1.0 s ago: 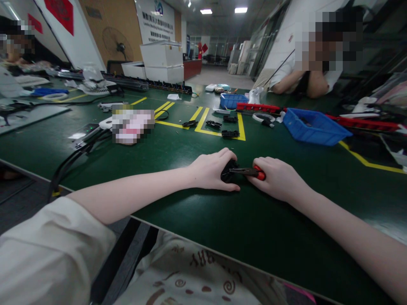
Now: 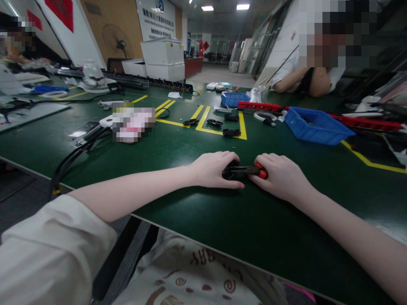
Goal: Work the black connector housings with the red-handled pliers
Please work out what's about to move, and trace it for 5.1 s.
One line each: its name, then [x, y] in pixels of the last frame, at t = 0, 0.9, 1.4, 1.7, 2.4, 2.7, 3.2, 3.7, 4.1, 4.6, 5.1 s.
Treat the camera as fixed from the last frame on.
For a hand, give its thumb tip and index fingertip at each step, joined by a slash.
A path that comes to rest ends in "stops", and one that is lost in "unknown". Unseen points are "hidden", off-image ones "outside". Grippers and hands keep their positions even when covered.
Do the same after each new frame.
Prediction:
red-handled needle-nose pliers: [261, 171] [264, 163] [266, 164] [266, 164] [262, 164] [261, 163] [262, 162] [259, 167] [263, 164] [263, 166] [261, 167]
black connector housing: [231, 171] [224, 170] [222, 170] [221, 162] [223, 168] stops
left hand: [243, 186]/[238, 163] [228, 185]/[242, 163] [227, 185]/[240, 172] [228, 176]/[234, 156] [231, 185]/[235, 170] [229, 183]/[234, 169] [229, 182]/[238, 154] [232, 183]/[240, 154] [232, 183]/[238, 160] [232, 181]/[231, 165] [232, 180]/[232, 162]
right hand: [248, 173]/[257, 172] [249, 166]/[260, 163] [251, 166]/[259, 163] [257, 171]/[259, 159] [254, 172]/[258, 160] [254, 172]/[257, 159] [256, 169]/[256, 159] [252, 175]/[253, 164] [255, 171]/[258, 161] [253, 173]/[258, 163] [252, 176]/[257, 165]

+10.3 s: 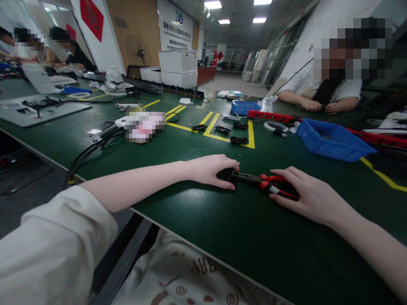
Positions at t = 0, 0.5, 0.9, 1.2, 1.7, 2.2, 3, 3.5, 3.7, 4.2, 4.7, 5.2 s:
right hand: [269, 192]/[269, 173] [270, 191]/[275, 180] [269, 194]/[276, 184] [268, 196]/[277, 183] [268, 194]/[278, 179] [271, 194]/[278, 179] [268, 193]/[275, 180] [269, 192]/[277, 178] [270, 191]/[281, 176] [269, 193]/[277, 181] [267, 193]/[274, 186] [268, 194]/[274, 184]

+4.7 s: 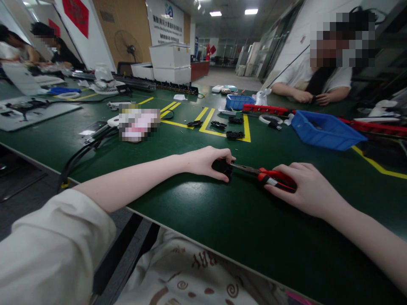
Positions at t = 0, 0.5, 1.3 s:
right hand: [264, 185]/[271, 178] [265, 186]/[271, 176] [267, 183]/[274, 168]

